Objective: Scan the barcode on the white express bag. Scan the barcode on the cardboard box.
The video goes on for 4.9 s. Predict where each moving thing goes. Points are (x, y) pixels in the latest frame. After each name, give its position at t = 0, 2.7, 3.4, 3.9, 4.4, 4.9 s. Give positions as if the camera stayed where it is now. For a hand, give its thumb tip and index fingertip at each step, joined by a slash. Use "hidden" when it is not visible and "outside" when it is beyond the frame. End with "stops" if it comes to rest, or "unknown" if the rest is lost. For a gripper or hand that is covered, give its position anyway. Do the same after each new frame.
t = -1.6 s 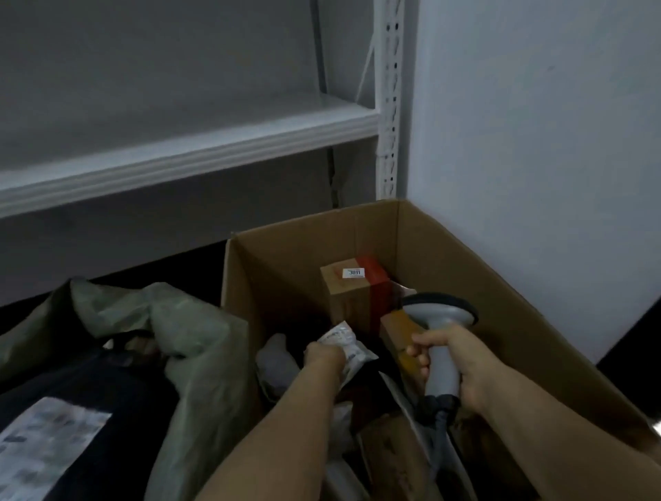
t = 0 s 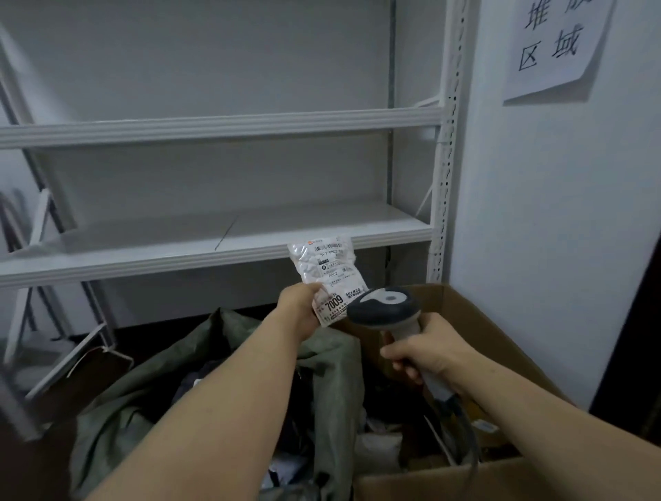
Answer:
gray handheld barcode scanner: (401, 333) (513, 398) (491, 328) (469, 281) (445, 255) (384, 286)
small white express bag labeled 7009: (328, 277) hidden (215, 376) stops
brown cardboard box labeled 3003: hidden hidden (446, 327) (399, 290) (365, 260) (290, 254)
left hand: (324, 292)/(327, 285) (490, 440)/(490, 439) (463, 305)/(435, 314) (371, 273)/(390, 283) (323, 247)/(380, 262) (266, 241)/(314, 247)
right hand: (383, 353)/(388, 351) (492, 398)/(494, 399) (463, 320)/(462, 321) (433, 295)/(435, 266) (407, 269)/(411, 245) (348, 302)/(351, 298)

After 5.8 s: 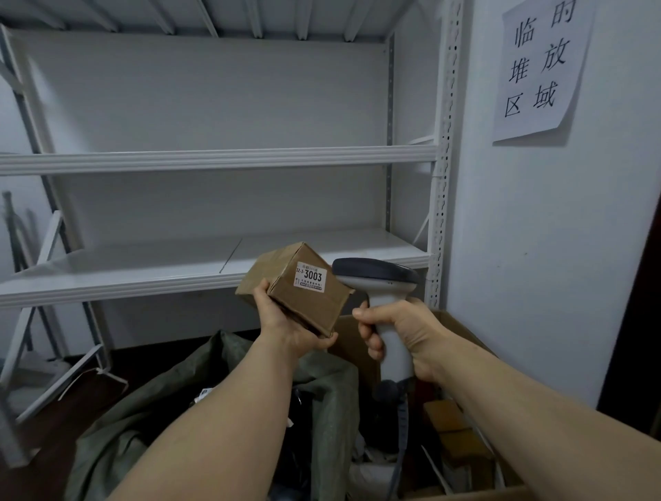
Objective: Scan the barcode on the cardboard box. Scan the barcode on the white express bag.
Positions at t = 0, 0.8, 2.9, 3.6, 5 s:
gray handheld barcode scanner: (385, 310) (375, 355) (458, 417) (435, 329) (356, 334)
brown cardboard box labeled 3003: (296, 286) (247, 401) (284, 420) stops
white express bag with red mark: (371, 479) (371, 479) (417, 434) (388, 318) (297, 312)
left hand: (272, 276)/(314, 284) (287, 395)/(251, 375) (408, 423)/(407, 418) (391, 349)/(385, 337) (278, 320)/(274, 313)
right hand: (349, 317)/(358, 318) (346, 359)/(350, 361) (440, 411)/(437, 416) (399, 344)/(411, 332) (333, 351)/(342, 350)

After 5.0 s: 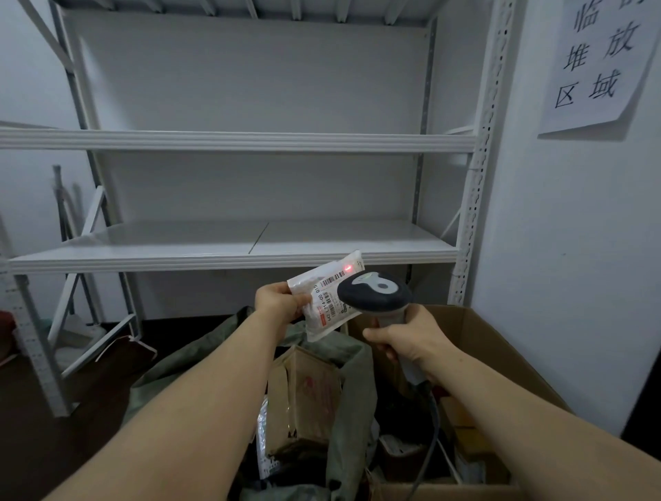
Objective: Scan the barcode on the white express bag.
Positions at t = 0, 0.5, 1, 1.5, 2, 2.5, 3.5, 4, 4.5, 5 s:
gray handheld barcode scanner: (389, 318) (390, 327) (405, 352) (521, 419) (502, 425) (516, 385) (436, 304) (406, 301) (399, 299) (386, 325)
white express bag with red mark: (327, 294) (317, 279) (263, 400) stops
white express bag labeled 2007: (448, 461) (448, 461) (448, 461) (448, 461) (458, 471) (462, 350) (365, 284) (347, 290) (341, 293) (327, 290)
left hand: (310, 300)/(306, 293) (303, 310)/(294, 300) (286, 340)/(265, 346) (442, 405)/(447, 403) (467, 473)/(456, 471) (438, 348)/(445, 347) (345, 285)/(346, 277) (335, 290)/(335, 285) (330, 291)/(330, 285) (310, 289)/(313, 286)
right hand: (366, 333)/(375, 333) (357, 329)/(364, 333) (376, 350)/(381, 358) (501, 420)/(500, 420) (485, 423)/(486, 423) (494, 370)/(496, 381) (408, 305)/(412, 312) (372, 310)/(384, 314) (366, 308)/(380, 311) (375, 351)/(376, 341)

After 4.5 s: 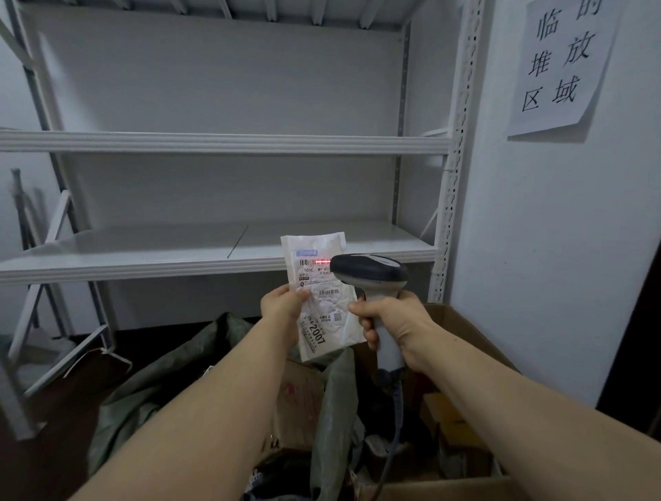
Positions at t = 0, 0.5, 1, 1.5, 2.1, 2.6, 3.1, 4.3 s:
gray handheld barcode scanner: (378, 300) (366, 327) (331, 351) (331, 353) (322, 356) (315, 356) (386, 357) (489, 423)
white express bag labeled 2007: (321, 295) (306, 294) (290, 323) (288, 331) (284, 333) (274, 337) (249, 430) (249, 430)
left hand: (310, 295)/(310, 288) (290, 293)/(293, 290) (286, 304)/(285, 312) (286, 311)/(282, 318) (282, 314)/(279, 319) (276, 318)/(271, 325) (258, 337)/(254, 337) (470, 486)/(461, 481)
right hand: (346, 310)/(359, 313) (356, 353)/(357, 343) (350, 372)/(347, 366) (349, 372)/(350, 368) (335, 379)/(327, 362) (329, 378)/(325, 367) (365, 371)/(373, 370) (472, 420)/(475, 422)

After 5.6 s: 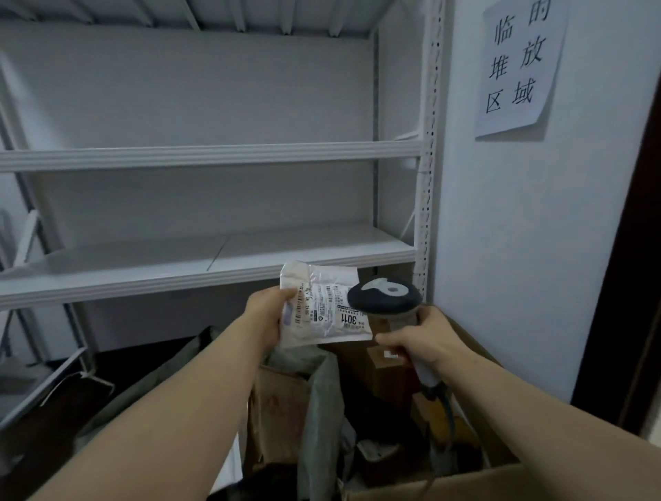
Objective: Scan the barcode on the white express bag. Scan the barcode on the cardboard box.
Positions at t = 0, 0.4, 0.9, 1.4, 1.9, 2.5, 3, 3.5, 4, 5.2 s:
gray handheld barcode scanner: (398, 318) (345, 324) (337, 325) (381, 324) (350, 334) (343, 347) (397, 368) (490, 416) (485, 416) (431, 320)
white express bag labeled 3011: (322, 304) (303, 310) (302, 311) (307, 311) (297, 323) (252, 350) (206, 427) stops
small cardboard box with yellow tape: (451, 435) (451, 435) (451, 435) (451, 435) (451, 435) (451, 435) (451, 435) (451, 435) (459, 432) (341, 276)
left hand: (298, 296)/(301, 295) (284, 290)/(288, 300) (281, 292)/(285, 302) (275, 303)/(275, 307) (275, 305)/(275, 309) (212, 341)/(207, 339) (261, 341)/(239, 354) (411, 398)/(416, 398) (466, 444)/(444, 412) (334, 272)/(324, 286)
right hand: (376, 338)/(391, 320) (346, 361)/(347, 346) (340, 359)/(339, 344) (363, 349)/(369, 344) (364, 363)/(358, 351) (337, 373)/(340, 364) (372, 371)/(377, 377) (472, 414)/(473, 418) (467, 411)/(469, 416) (408, 339)/(414, 334)

